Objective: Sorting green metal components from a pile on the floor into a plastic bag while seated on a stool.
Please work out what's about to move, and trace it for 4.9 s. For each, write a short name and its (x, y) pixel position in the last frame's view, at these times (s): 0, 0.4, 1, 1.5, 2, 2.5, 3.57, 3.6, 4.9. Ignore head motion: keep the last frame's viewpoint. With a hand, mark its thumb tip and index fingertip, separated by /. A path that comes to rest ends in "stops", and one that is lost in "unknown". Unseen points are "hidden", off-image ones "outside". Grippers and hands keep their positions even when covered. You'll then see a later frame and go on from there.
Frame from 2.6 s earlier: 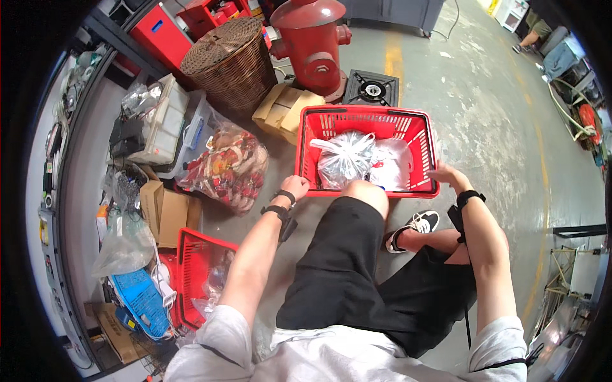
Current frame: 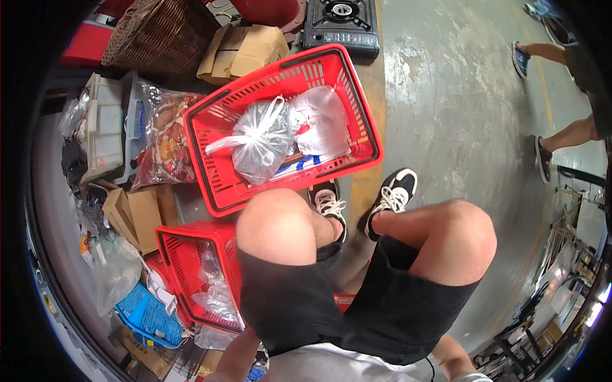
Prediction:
translucent white plastic bag: (261, 140) (261, 140) (261, 140) (275, 141) (276, 134) (299, 118) (376, 179) (375, 179) (362, 184)
left hand: (255, 283)/(261, 280) (197, 240)/(205, 239) (241, 119)/(233, 111) (255, 149)/(239, 132) (257, 135)/(248, 132) (266, 94)/(250, 95) (345, 163)/(330, 160) (346, 162)/(331, 159) (348, 178)/(336, 155)
right hand: (418, 284)/(416, 277) (478, 243)/(479, 234) (364, 100)/(364, 71) (403, 92)/(403, 78) (421, 92)/(424, 77) (439, 86)/(444, 67) (385, 145)/(392, 128) (382, 148)/(388, 131) (358, 149)/(349, 136)

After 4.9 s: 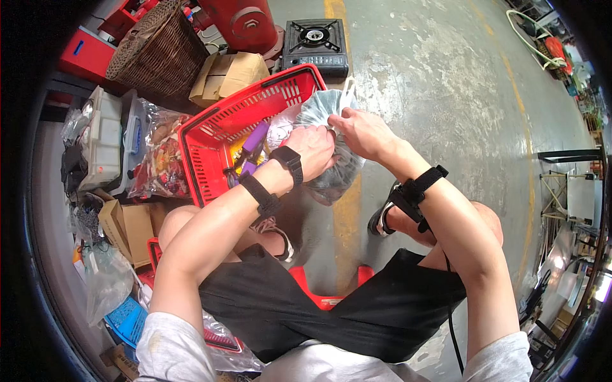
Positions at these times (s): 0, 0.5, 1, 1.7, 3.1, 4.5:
translucent white plastic bag: (333, 158) (332, 160) (330, 159) (333, 157) (334, 147) (331, 139)
left hand: (323, 159)/(311, 141) (324, 158)/(315, 140) (315, 158)/(306, 142) (314, 157)/(305, 143) (297, 127)/(289, 126) (279, 79)/(276, 82)
right hand: (328, 134)/(320, 124) (316, 135)/(313, 128) (320, 136)/(312, 126) (323, 136)/(313, 126) (352, 150)/(346, 141) (341, 131)/(351, 125)

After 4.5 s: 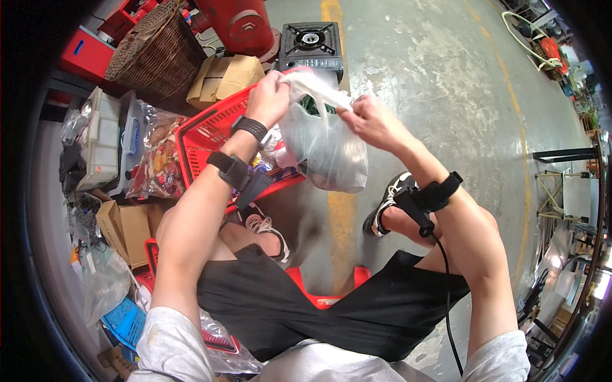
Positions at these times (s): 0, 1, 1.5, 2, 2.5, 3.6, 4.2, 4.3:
translucent white plastic bag: (325, 139) (326, 129) (387, 132) (425, 168) (421, 170) (395, 169) (382, 164) (377, 163)
bunch of green bottle openers: (316, 119) (322, 120) (376, 145) (418, 177) (417, 166) (392, 167) (383, 163) (379, 160)
left hand: (274, 82)/(272, 85) (271, 79)/(270, 88) (336, 81)/(329, 89) (417, 127)/(402, 130) (411, 152)/(396, 148) (333, 172)/(336, 176) (344, 155)/(346, 164) (341, 155)/(343, 163)
right hand: (335, 132)/(345, 126) (343, 116)/(348, 104) (412, 120)/(412, 105) (445, 134)/(442, 117) (495, 137)/(492, 125) (412, 150)/(412, 154) (392, 197)/(390, 195) (386, 194)/(384, 194)

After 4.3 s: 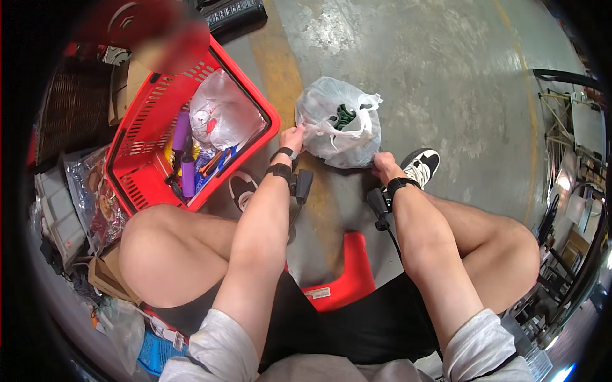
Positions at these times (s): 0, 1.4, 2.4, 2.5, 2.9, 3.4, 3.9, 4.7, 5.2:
translucent white plastic bag: (338, 124) (310, 139) (374, 143) (381, 145) (425, 174) (460, 154) (480, 129) (539, 214) (538, 206)
bunch of green bottle openers: (341, 119) (319, 93) (370, 94) (371, 87) (385, 152) stops
left hand: (294, 123)/(300, 132) (238, 153)/(238, 158) (293, 116)/(297, 121) (289, 107)/(293, 111) (280, 75)/(280, 84) (326, 54)/(327, 69) (298, 31)/(297, 49) (291, 88)/(294, 11) (342, 78)/(329, 67)
right hand: (364, 156)/(362, 156) (344, 119)/(346, 124) (422, 124)/(421, 128) (434, 119)/(432, 123) (470, 130)/(456, 121) (502, 108)/(497, 106) (521, 79)/(520, 84) (582, 106)/(565, 68) (541, 87)/(524, 54)

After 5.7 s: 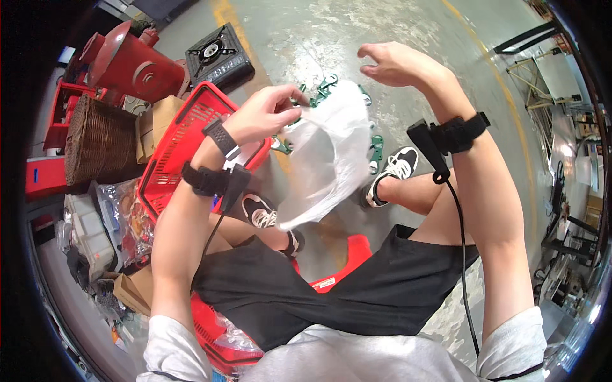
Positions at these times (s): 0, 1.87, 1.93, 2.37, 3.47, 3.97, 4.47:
translucent white plastic bag: (327, 153) (310, 212) (291, 213) (307, 175) (309, 185) (302, 179) (309, 175)
left hand: (279, 118)/(286, 121) (262, 186)/(273, 185) (261, 177)/(270, 175) (244, 149)/(249, 148) (261, 148)/(265, 147) (264, 151)/(267, 150) (265, 165)/(268, 163)
right hand: (352, 74)/(345, 62) (278, 168)/(272, 166) (282, 157)/(275, 154) (294, 130)/(290, 117) (291, 132)/(291, 133) (295, 154)/(294, 154) (288, 124)/(288, 125)

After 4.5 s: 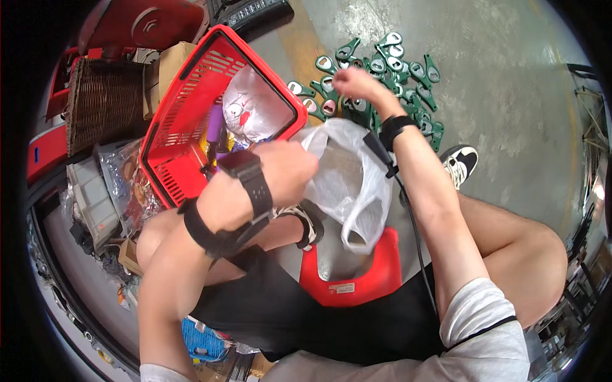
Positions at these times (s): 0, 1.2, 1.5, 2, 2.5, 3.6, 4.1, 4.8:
translucent white plastic bag: (346, 181) (328, 209) (310, 223) (310, 235) (328, 203) (331, 185) (337, 197) (327, 200)
green bottle opener: hidden hidden hidden (279, 209) (306, 183) (322, 149) (322, 158) (323, 160)
green bottle opener: hidden (329, 107) (333, 152) (307, 187) (336, 196) (347, 161) (348, 171) (349, 173)
green bottle opener: hidden hidden hidden hidden hidden hidden (344, 109) (306, 158)
left hand: (281, 160)/(287, 155) (263, 175)/(268, 168) (254, 187)/(256, 182) (252, 188)/(256, 184) (254, 166)/(255, 163) (263, 154)/(264, 150) (265, 145)/(268, 141) (261, 142)/(263, 140)
right hand: (324, 86)/(323, 87) (331, 114)/(332, 109) (315, 149)/(324, 144) (307, 183)/(309, 174) (346, 184)/(346, 182) (374, 106)/(385, 94) (323, 91)/(321, 97) (301, 164)/(302, 156)

